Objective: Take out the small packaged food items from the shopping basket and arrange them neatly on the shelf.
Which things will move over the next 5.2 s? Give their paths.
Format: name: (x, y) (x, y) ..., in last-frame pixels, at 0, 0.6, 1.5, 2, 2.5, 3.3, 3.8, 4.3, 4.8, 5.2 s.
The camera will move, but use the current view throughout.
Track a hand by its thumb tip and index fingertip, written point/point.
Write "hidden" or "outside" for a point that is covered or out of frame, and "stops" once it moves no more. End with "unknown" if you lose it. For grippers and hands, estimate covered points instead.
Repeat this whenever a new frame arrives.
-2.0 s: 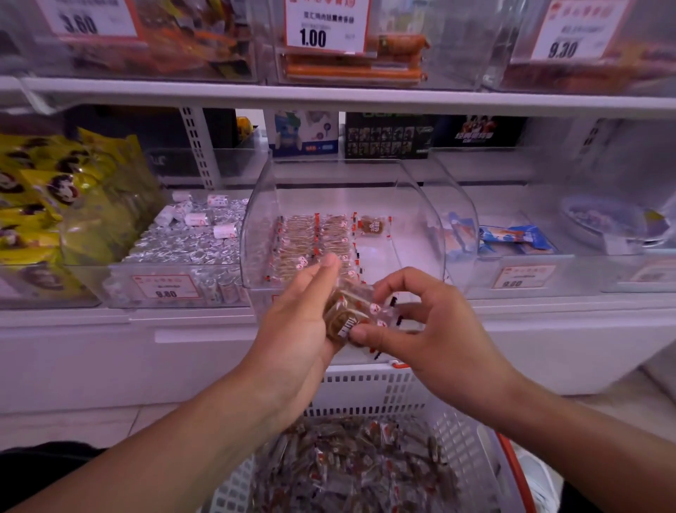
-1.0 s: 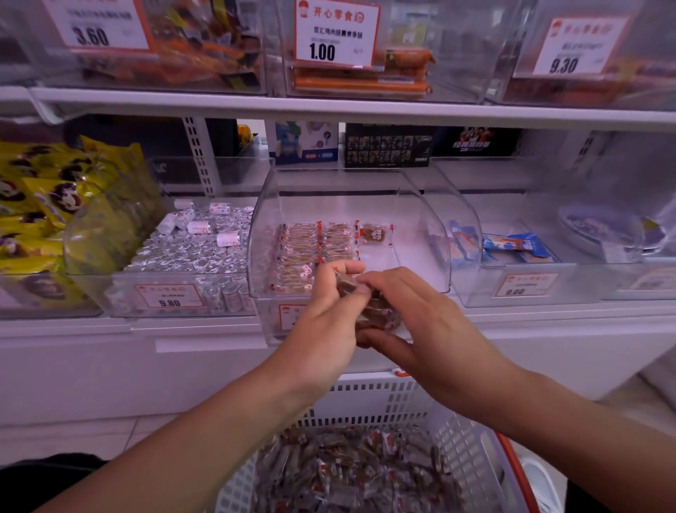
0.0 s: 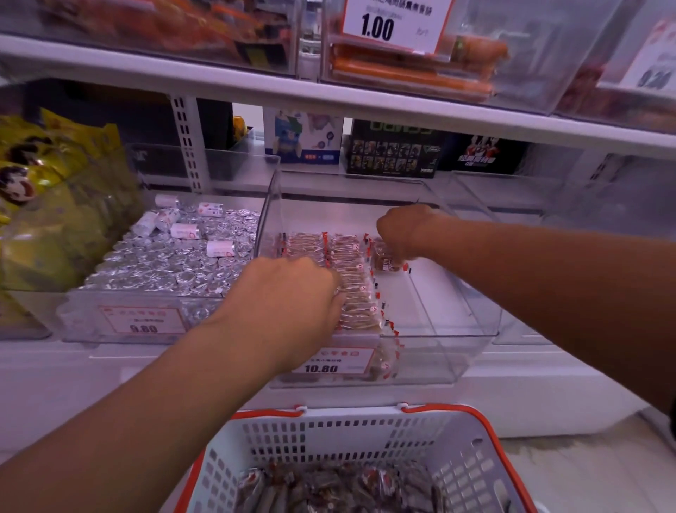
bunch of clear-wrapped brown snacks: hidden hidden hidden outside outside (415, 484) (424, 408) (427, 387) (417, 382) (434, 372)
left hand: (351, 279)/(329, 289) (354, 274)/(334, 290) outside outside outside (378, 503)/(362, 478) (389, 391)/(405, 372) (405, 361)/(427, 338) (381, 329)/(404, 314) (403, 335)/(414, 306)
right hand: (397, 261)/(396, 240) (386, 241)/(386, 228) outside outside outside (442, 473)/(450, 465) (452, 413)/(435, 379) (455, 367)/(447, 342) (432, 363)/(447, 344) (447, 389)/(441, 330)

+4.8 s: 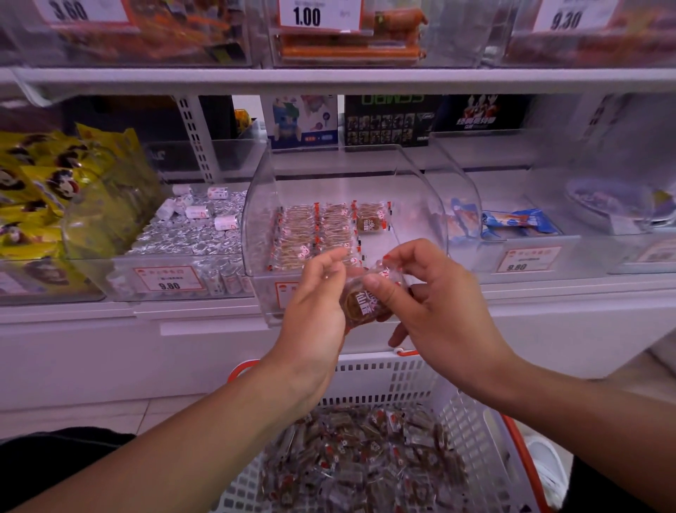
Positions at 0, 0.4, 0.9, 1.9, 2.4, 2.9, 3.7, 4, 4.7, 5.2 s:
bunch of clear-wrapped brown snacks: (367, 298) (371, 284) (371, 264) (373, 227) (375, 232) stops
bunch of clear-wrapped brown snacks: hidden hidden hidden hidden hidden hidden hidden (353, 492) (352, 502) (370, 506)
left hand: (336, 260)/(356, 248) (346, 259)/(351, 236) (336, 236)/(376, 251) (302, 241)/(302, 228) (305, 237)/(306, 228) (309, 233)/(308, 229) outside/(297, 493) outside/(331, 501) (343, 476)/(345, 483) outside/(348, 504)
right hand: (368, 277)/(385, 265) (365, 285)/(374, 252) (370, 271)/(383, 205) (374, 238)/(377, 227) (382, 236)/(374, 215) (378, 238)/(369, 216) outside/(401, 500) outside/(380, 469) (365, 490)/(361, 482) (389, 490)/(387, 496)

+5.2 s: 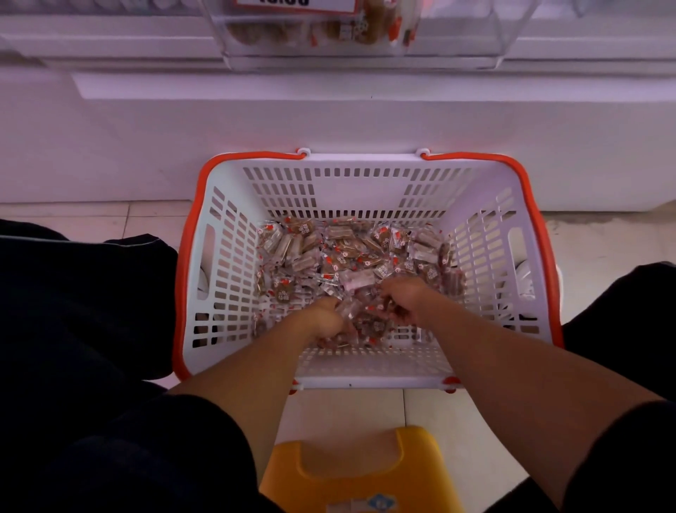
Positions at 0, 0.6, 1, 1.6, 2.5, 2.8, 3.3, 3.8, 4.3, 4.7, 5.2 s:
bunch of clear-wrapped brown snacks: (364, 307) (369, 146) outside outside outside outside outside outside outside outside outside
left hand: (352, 328)/(343, 304) (367, 107)/(396, 126) outside outside outside outside unknown
right hand: (385, 296)/(382, 300) (376, 109)/(371, 107) outside unknown

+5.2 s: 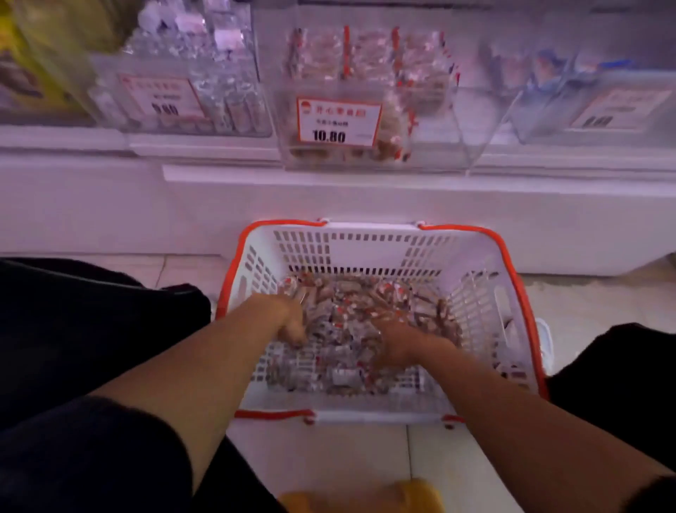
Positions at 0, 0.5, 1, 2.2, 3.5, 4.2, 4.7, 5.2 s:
bunch of clear-wrapped brown snacks: hidden hidden hidden (380, 243) (416, 120) (403, 117) (408, 94) (446, 35)
left hand: (307, 342)/(294, 323) (311, 386)/(309, 377) (298, 378)/(293, 360) (361, 246)/(360, 238) (442, 39)/(463, 105) (415, 183)/(435, 144) (404, 171)/(404, 64) (355, 3)/outside
right hand: (364, 363)/(369, 335) (373, 381)/(378, 366) (410, 372)/(399, 360) (408, 232)/(394, 226) (440, 126)/(439, 60) (426, 130)/(404, 38) (409, 140)/(391, 15) (449, 63)/(452, 24)

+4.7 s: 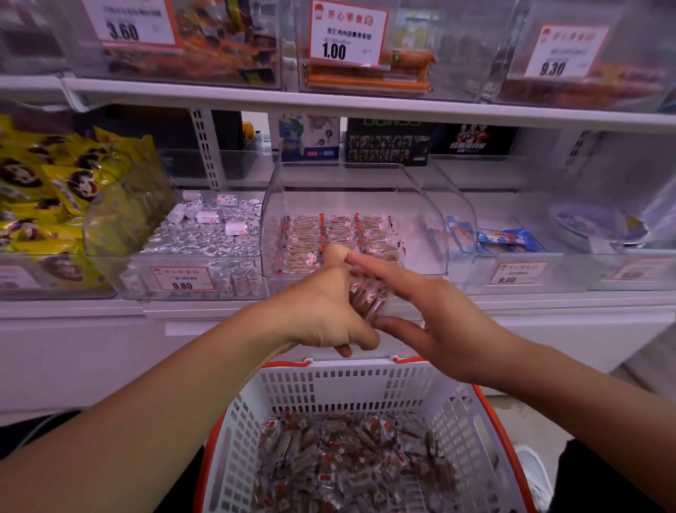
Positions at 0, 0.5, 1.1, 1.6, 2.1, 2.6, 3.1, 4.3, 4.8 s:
bunch of clear-wrapped brown snacks: (368, 296) (390, 239) (386, 262) (383, 275) hidden hidden hidden hidden hidden
bunch of clear-wrapped brown snacks: hidden hidden hidden hidden hidden hidden (334, 450) (374, 307) (380, 284)
left hand: (371, 341)/(363, 270) (328, 231)/(323, 198) (324, 256)/(335, 249) (356, 311)/(321, 313) outside/(296, 502) (310, 474)/(295, 421) (327, 469)/(308, 412) (376, 272)/(386, 322) (402, 338)/(409, 303)
right hand: (372, 324)/(352, 256) (394, 254)/(393, 229) (386, 270)/(380, 253) (392, 315)/(392, 308) (370, 511)/(367, 440) (348, 487)/(351, 427) (348, 474)/(345, 431) (392, 331)/(378, 298) (383, 317)/(363, 244)

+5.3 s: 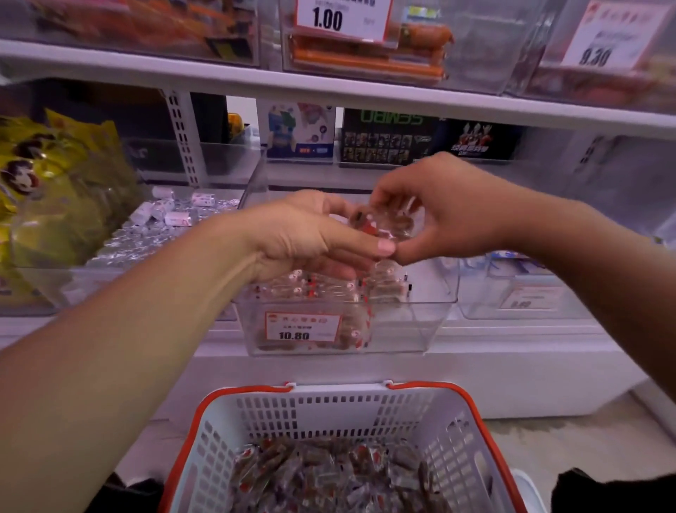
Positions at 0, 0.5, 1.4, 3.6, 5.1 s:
bunch of clear-wrapped brown snacks: (382, 225) (384, 279) hidden hidden hidden
bunch of clear-wrapped brown snacks: hidden hidden hidden outside (386, 339)
left hand: (391, 255)/(385, 232) (350, 267)/(343, 271) (342, 342)/(317, 336) outside (371, 398)/(393, 371)
right hand: (387, 258)/(373, 227) (396, 300)/(379, 274) (372, 326)/(394, 335) outside/(384, 512) (391, 373)/(365, 300)

